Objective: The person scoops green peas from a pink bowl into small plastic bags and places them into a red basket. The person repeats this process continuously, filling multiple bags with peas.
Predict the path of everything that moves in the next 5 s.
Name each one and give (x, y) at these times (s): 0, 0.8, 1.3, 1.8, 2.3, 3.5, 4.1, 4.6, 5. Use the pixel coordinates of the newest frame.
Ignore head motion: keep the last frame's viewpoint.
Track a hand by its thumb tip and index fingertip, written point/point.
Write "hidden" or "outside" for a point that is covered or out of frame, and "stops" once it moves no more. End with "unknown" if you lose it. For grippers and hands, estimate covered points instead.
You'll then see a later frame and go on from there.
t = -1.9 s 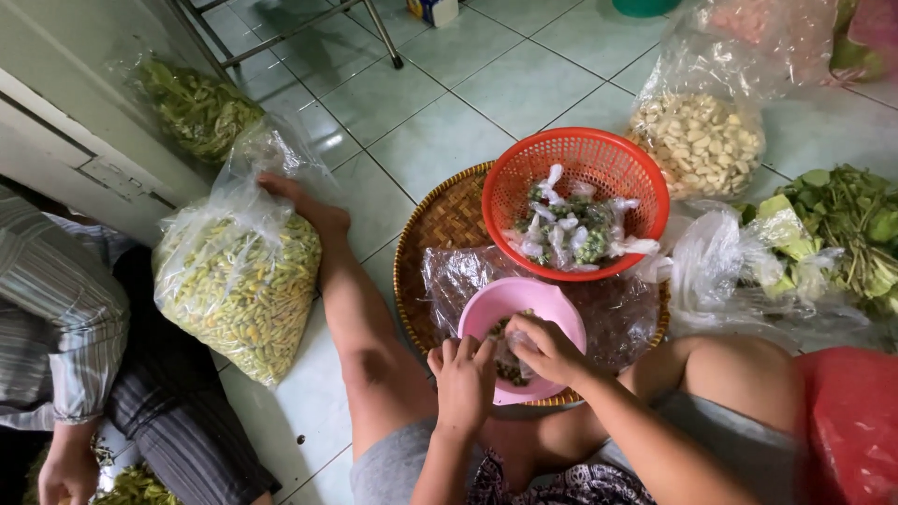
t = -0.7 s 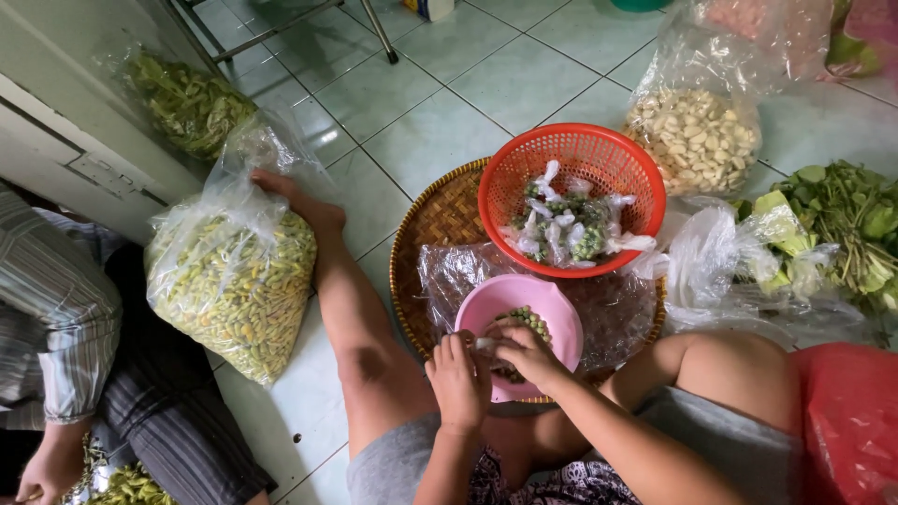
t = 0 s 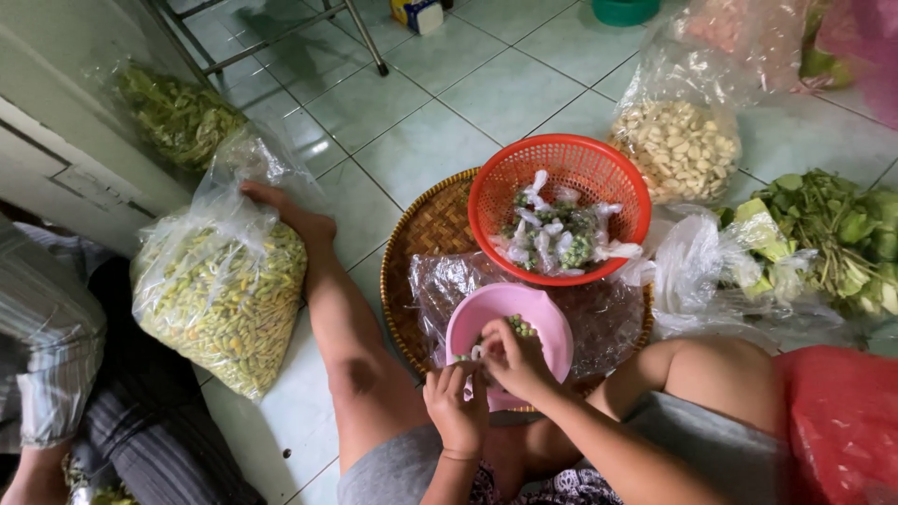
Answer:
small plastic bag of peas: (477, 356) (571, 250) stops
small clear plastic bag: hidden hidden (691, 254) (729, 259) (653, 251) (455, 307) (473, 334) (478, 359) (466, 347)
left hand: (474, 371)/(477, 368) (454, 364)/(456, 356) (453, 366)/(457, 357) (458, 365)/(463, 358) (486, 359)/(500, 341) (466, 367)/(466, 367) (471, 370)/(471, 364) (480, 368)/(469, 378) (482, 366)/(473, 361)
right hand: (478, 350)/(475, 347) (581, 269)/(591, 246) (689, 304)/(681, 307) (756, 248)/(757, 244) (650, 271)/(655, 257) (479, 360)/(487, 357) (487, 364)/(477, 354) (492, 363)/(489, 341) (487, 358)/(488, 342)

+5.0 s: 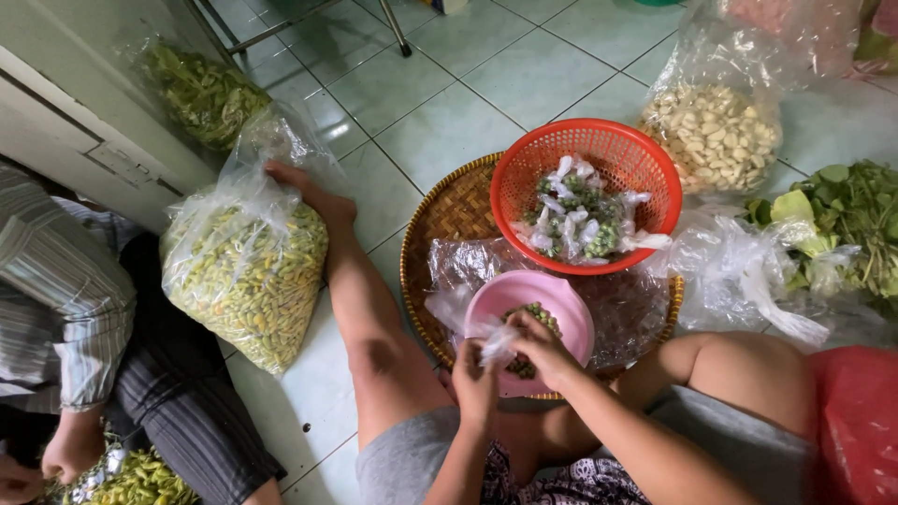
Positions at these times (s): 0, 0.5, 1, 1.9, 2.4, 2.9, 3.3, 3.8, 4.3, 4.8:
small clear plastic bag: (484, 334) (491, 331) (489, 349) (504, 331) (498, 329) (468, 323) (481, 320) (486, 323) (481, 326) (507, 337)
handful of green peas: (533, 325) (533, 325) (533, 325) (533, 325) (533, 325) (533, 325) (489, 367) (495, 377) (502, 340) (513, 317)
left hand: (499, 353)/(491, 348) (489, 362)/(487, 347) (479, 358)/(479, 346) (494, 348)/(503, 346) (503, 364)/(508, 361) (471, 352)/(479, 333) (489, 347)/(489, 340) (489, 346)/(492, 335) (488, 348)/(491, 329) (509, 356)/(511, 343)
right hand: (504, 345)/(506, 330) (505, 348)/(499, 335) (501, 357)/(496, 337) (518, 341)/(504, 329) (514, 334)/(510, 325) (509, 323)/(515, 311) (490, 377)/(504, 362) (503, 380)/(520, 387) (518, 313)/(516, 322) (546, 289)/(543, 297)

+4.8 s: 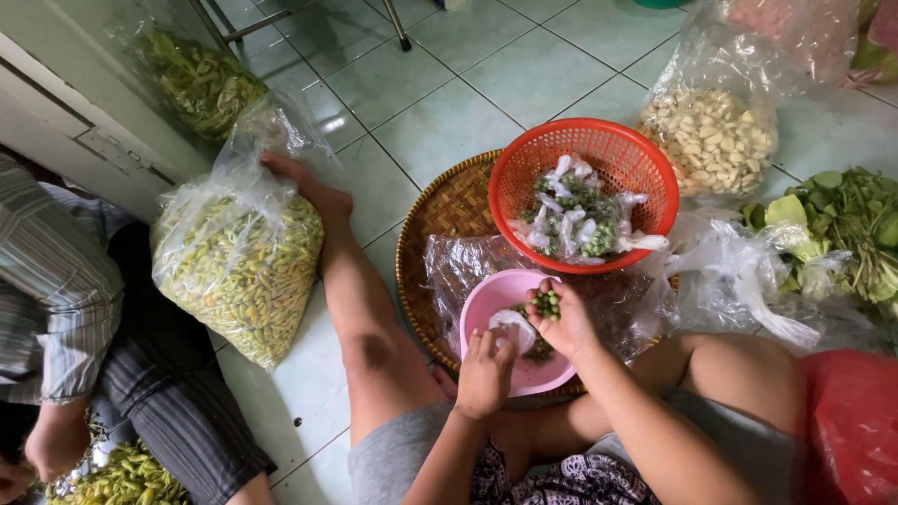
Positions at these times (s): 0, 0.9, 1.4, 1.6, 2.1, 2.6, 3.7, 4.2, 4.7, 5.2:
small clear plastic bag: (509, 331) (510, 328) (493, 321) (497, 323) (486, 317) (477, 317) (511, 336) (455, 274) (465, 278) (465, 278)
small clear plastic bag: hidden hidden hidden hidden hidden hidden hidden hidden (649, 268) (467, 337)
left hand: (511, 350)/(513, 338) (511, 349)/(514, 337) (499, 341)/(496, 345) (503, 343)/(496, 349) (490, 336)/(485, 338) (478, 330)/(477, 343) (514, 354)/(515, 358) (458, 299)/(459, 298) (491, 326)/(489, 308) (445, 322)/(453, 310)
right hand: (548, 285)/(545, 292) (530, 303)/(519, 307) (531, 368)/(529, 364) (522, 370)/(522, 369) (498, 374)/(520, 384) (494, 379)/(516, 389) (531, 296)/(519, 322) (626, 294)/(654, 266) (638, 280)/(643, 269) (540, 360)/(535, 355)

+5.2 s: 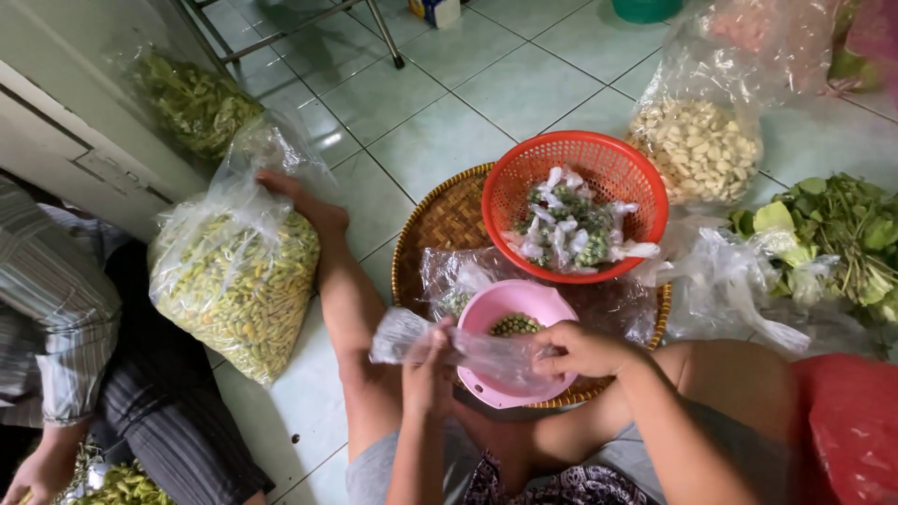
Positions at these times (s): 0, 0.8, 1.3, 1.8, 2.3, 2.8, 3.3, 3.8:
small clear plastic bag: (463, 349) (437, 312) (482, 305) (487, 310) (502, 338) (508, 345) (486, 328) (458, 321)
left hand: (440, 335)/(449, 322) (466, 360)/(450, 355) (489, 364)/(480, 371) (482, 356)/(482, 354) (509, 365)/(504, 357) (513, 367)/(506, 357) (478, 335)/(471, 333) (452, 336)/(446, 332)
right hand: (536, 371)/(530, 366) (502, 360)/(498, 340) (509, 349)/(520, 346) (506, 355)/(514, 352) (519, 339)/(519, 331) (519, 336)/(520, 330) (508, 337)/(494, 332) (488, 332)/(504, 312)

